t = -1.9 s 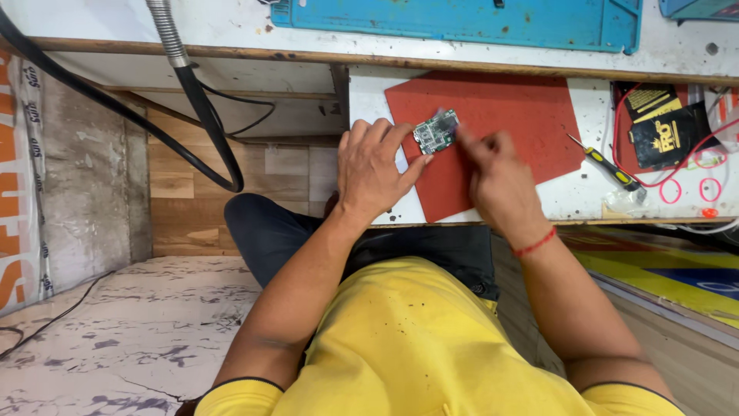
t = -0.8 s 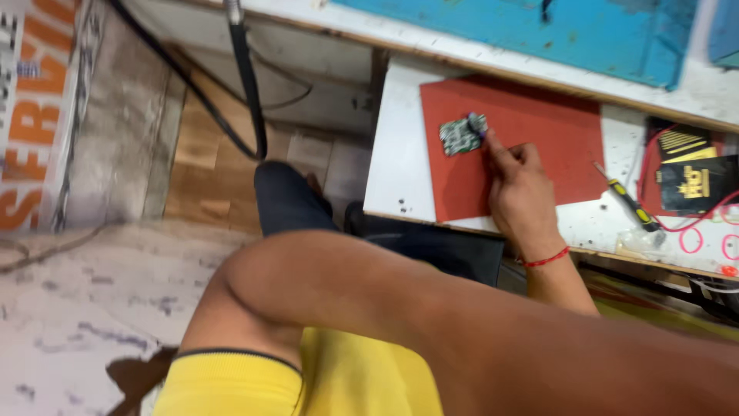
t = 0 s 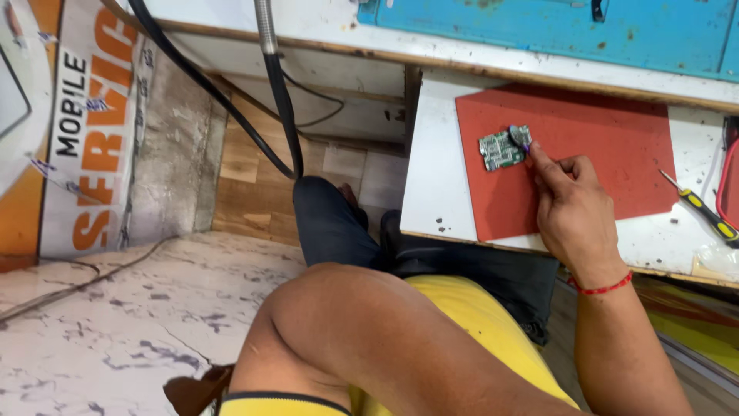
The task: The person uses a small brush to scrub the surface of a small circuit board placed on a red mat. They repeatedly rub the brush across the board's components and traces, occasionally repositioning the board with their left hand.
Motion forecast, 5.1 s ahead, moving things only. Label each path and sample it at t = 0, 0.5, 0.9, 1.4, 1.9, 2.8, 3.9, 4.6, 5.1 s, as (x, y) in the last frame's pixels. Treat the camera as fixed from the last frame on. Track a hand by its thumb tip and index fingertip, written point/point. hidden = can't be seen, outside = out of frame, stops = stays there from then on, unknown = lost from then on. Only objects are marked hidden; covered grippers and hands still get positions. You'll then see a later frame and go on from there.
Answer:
small green circuit board: (505, 148) (505, 148) (509, 106) (508, 103) (503, 106) (507, 110) (510, 102) (515, 107) (517, 109)
purple-handled toothbrush: (530, 150) (524, 122) (510, 125) (491, 122) (518, 125) (519, 124) (526, 109) (512, 124) (514, 132)
left hand: (548, 312)/(546, 275) (521, 155)/(511, 94) (487, 141)/(480, 97) (471, 160)/(477, 138) (479, 145)/(471, 100) (488, 142)/(480, 100) (487, 138)/(481, 97) (492, 138)/(486, 95) (493, 139)/(485, 98)
right hand: (543, 179)/(529, 147) (536, 161)/(529, 117) (540, 164)/(519, 114) (512, 171)/(498, 123) (531, 174)/(515, 126) (551, 158)/(526, 111) (545, 156)/(528, 110) (545, 159)/(522, 112) (543, 168)/(529, 119)

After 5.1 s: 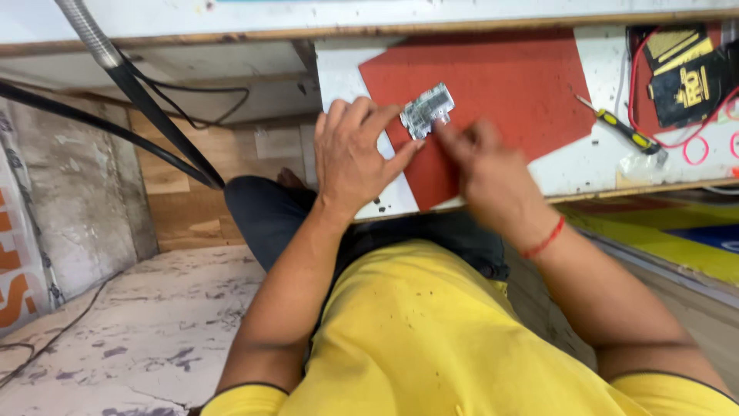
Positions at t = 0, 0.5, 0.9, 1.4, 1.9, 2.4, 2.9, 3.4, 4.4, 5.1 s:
small green circuit board: (427, 111) (425, 107) (424, 110) (426, 107) (425, 106) (426, 103) (420, 107) (403, 77) (421, 104) (411, 97)
purple-handled toothbrush: (438, 126) (429, 121) (456, 99) (442, 108) (425, 128) (428, 130) (434, 122) (398, 135) (397, 119) (398, 116)
left hand: (418, 141)/(397, 107) (416, 139)/(395, 106) (419, 146)/(398, 112) (416, 140)/(396, 108) (416, 139)/(396, 108) (417, 139)/(394, 95) (417, 132)/(404, 92) (411, 150)/(414, 142) (374, 134)/(384, 116) (380, 136)/(387, 114)
right hand: (475, 151)/(447, 110) (472, 148)/(440, 108) (474, 143)/(455, 106) (474, 136)/(448, 97) (469, 151)/(436, 113) (467, 158)/(433, 118) (471, 149)/(445, 110) (413, 173)/(409, 153) (447, 125)/(433, 89) (436, 107)/(427, 75)

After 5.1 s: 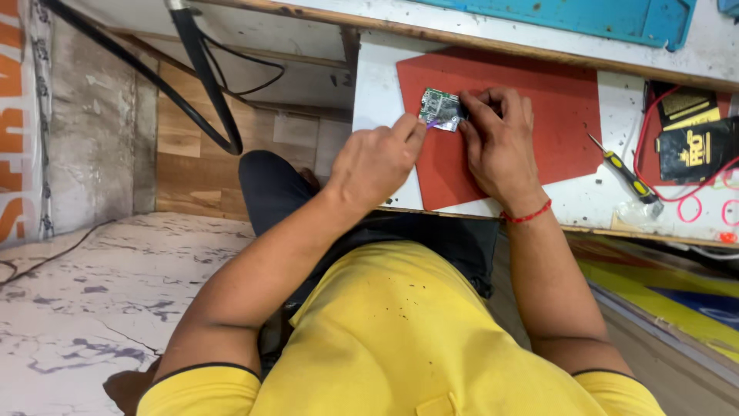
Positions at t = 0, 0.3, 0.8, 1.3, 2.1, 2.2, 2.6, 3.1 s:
purple-handled toothbrush: (426, 125) (422, 126) (415, 110) (423, 131) (412, 113) (425, 126) (431, 124) (494, 127)
left hand: (405, 140)/(415, 121) (400, 137)/(411, 116) (403, 140)/(406, 133) (405, 149)/(407, 141) (400, 131)/(401, 116) (404, 143)/(407, 127) (423, 144)/(423, 132) (435, 138)/(426, 101)
right hand: (463, 124)/(461, 93) (468, 128)/(465, 100) (469, 120)/(465, 94) (468, 123)/(463, 98) (469, 124)/(466, 98) (469, 121)/(466, 95) (473, 121)/(477, 93) (509, 164)/(501, 130)

